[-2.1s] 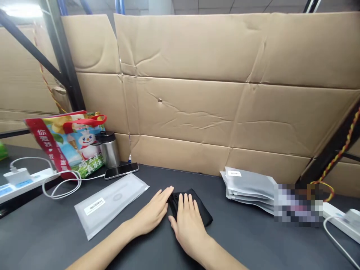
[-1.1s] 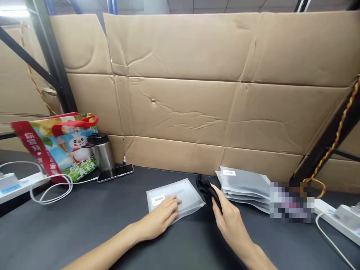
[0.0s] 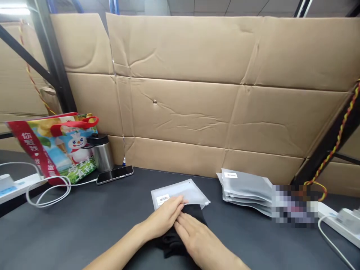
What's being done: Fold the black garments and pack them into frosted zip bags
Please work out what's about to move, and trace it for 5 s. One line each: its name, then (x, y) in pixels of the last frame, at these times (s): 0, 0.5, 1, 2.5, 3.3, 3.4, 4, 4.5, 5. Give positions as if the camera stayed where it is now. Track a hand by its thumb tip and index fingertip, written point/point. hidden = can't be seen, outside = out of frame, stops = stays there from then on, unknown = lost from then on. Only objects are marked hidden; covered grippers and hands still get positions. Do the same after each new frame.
black garment: (184, 229) (182, 223) (182, 217) hidden hidden hidden hidden hidden hidden
frosted zip bag: (181, 197) (178, 194) (177, 196) (178, 200) (184, 201) (184, 199) (182, 200) (179, 199) (181, 178)
left hand: (184, 206)/(190, 204) (184, 202)/(191, 205) (185, 202)/(192, 201) (203, 208)/(206, 200) (180, 203)/(188, 190) (185, 201)/(190, 188) (185, 204)/(188, 190) (160, 183)/(164, 179) (159, 181)/(161, 175)
right hand: (186, 235)/(174, 219) (194, 220)/(185, 208) (191, 213)/(186, 201) (211, 205)/(207, 209) (195, 201)/(191, 187) (188, 200)/(187, 186) (188, 202)/(187, 187) (180, 213)/(176, 194) (198, 188)/(192, 176)

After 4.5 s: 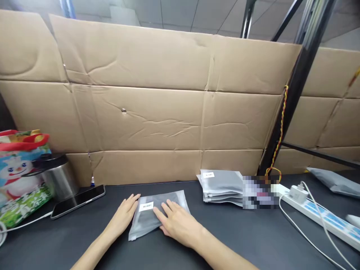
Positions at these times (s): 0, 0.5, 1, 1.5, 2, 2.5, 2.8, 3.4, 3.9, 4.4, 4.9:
frosted zip bag: (159, 213) (157, 190) (221, 175) stops
left hand: (137, 200)/(142, 194) (135, 197)/(139, 190) (139, 202)/(142, 195) (141, 205)/(142, 196) (141, 210)/(143, 203) (143, 209)/(144, 197) stops
right hand: (160, 230)/(155, 208) (176, 198)/(168, 186) (223, 186)/(216, 174) (219, 179)/(218, 171) (219, 178)/(222, 167) (186, 212)/(184, 198) (188, 209)/(188, 196) stops

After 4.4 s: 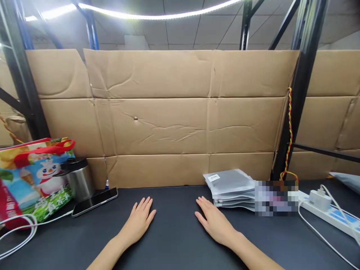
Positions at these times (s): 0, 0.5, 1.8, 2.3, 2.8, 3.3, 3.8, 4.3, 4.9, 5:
frosted zip bag: (229, 181) (229, 181) (229, 181) (229, 181) (229, 181) (229, 181) (229, 181) (229, 181) (187, 207) (181, 209)
left hand: (153, 212)/(153, 201) (154, 212)/(153, 201) (154, 212)/(153, 201) (154, 212)/(153, 201) (154, 213)/(153, 201) (154, 212)/(154, 201) (154, 212)/(154, 201) (153, 212)/(153, 200) (165, 226)/(172, 207) (160, 228)/(171, 215)

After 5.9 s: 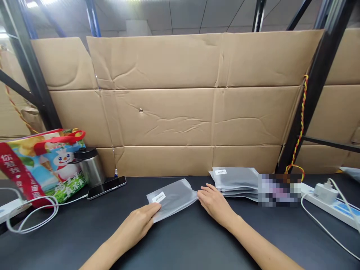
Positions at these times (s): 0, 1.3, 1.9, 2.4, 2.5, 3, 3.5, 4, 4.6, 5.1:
black garment: hidden (176, 221) (174, 226) (179, 213) (175, 214) (175, 211) (177, 213) (175, 211) (178, 234) (182, 228)
frosted zip bag: (172, 199) (168, 211) (105, 227) (91, 227) stops
left hand: (155, 220)/(164, 207) (173, 199)/(180, 191) (116, 213)/(123, 198) (150, 222)/(165, 219) (146, 216)/(162, 211) (149, 222)/(160, 208) (150, 199)/(153, 197) (140, 198)/(140, 201) (164, 227)/(169, 206) (169, 215)/(172, 197)
right hand: (201, 198)/(197, 198) (183, 222)/(176, 219) (177, 230)/(173, 224) (202, 188)/(198, 184) (199, 193)/(197, 186) (209, 195)/(207, 196) (208, 194)/(208, 194) (218, 195)/(219, 196) (197, 220)/(193, 203) unknown

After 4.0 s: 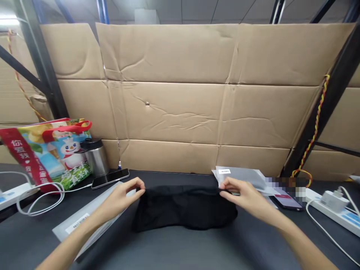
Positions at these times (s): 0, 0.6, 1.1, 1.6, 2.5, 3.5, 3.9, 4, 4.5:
black garment: (184, 208) (183, 230) (186, 224) (179, 239) stops
frosted zip bag: (241, 175) (241, 175) (241, 175) (241, 175) (244, 178) (190, 194) (190, 194) (191, 194) (184, 194)
left hand: (144, 191)/(143, 194) (166, 221)/(171, 201) (171, 210)/(174, 193) (159, 199)/(164, 185) (161, 205)/(165, 190) (165, 221)/(172, 212) (167, 216)/(171, 214) (166, 216)/(171, 213) (160, 214)/(174, 201)
right hand: (222, 194)/(223, 195) (199, 217)/(196, 200) unknown

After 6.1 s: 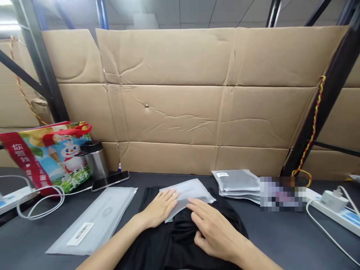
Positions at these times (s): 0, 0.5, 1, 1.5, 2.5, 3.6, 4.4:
frosted zip bag: (187, 196) (188, 197) (152, 182) (98, 214) stops
black garment: (188, 227) (194, 236) (197, 236) (197, 238) (169, 191) (170, 198) (179, 199)
left hand: (176, 204)/(181, 194) (170, 225)/(180, 208) (121, 191)/(136, 180) (100, 226)/(111, 213) (149, 231)/(150, 201) (141, 217)/(158, 205) (150, 183)/(151, 182)
right hand: (201, 228)/(190, 220) (203, 264)/(189, 222) outside/(189, 223) (207, 264)/(189, 222) (174, 184)/(171, 172) (181, 203)/(177, 198) (210, 185)/(210, 187)

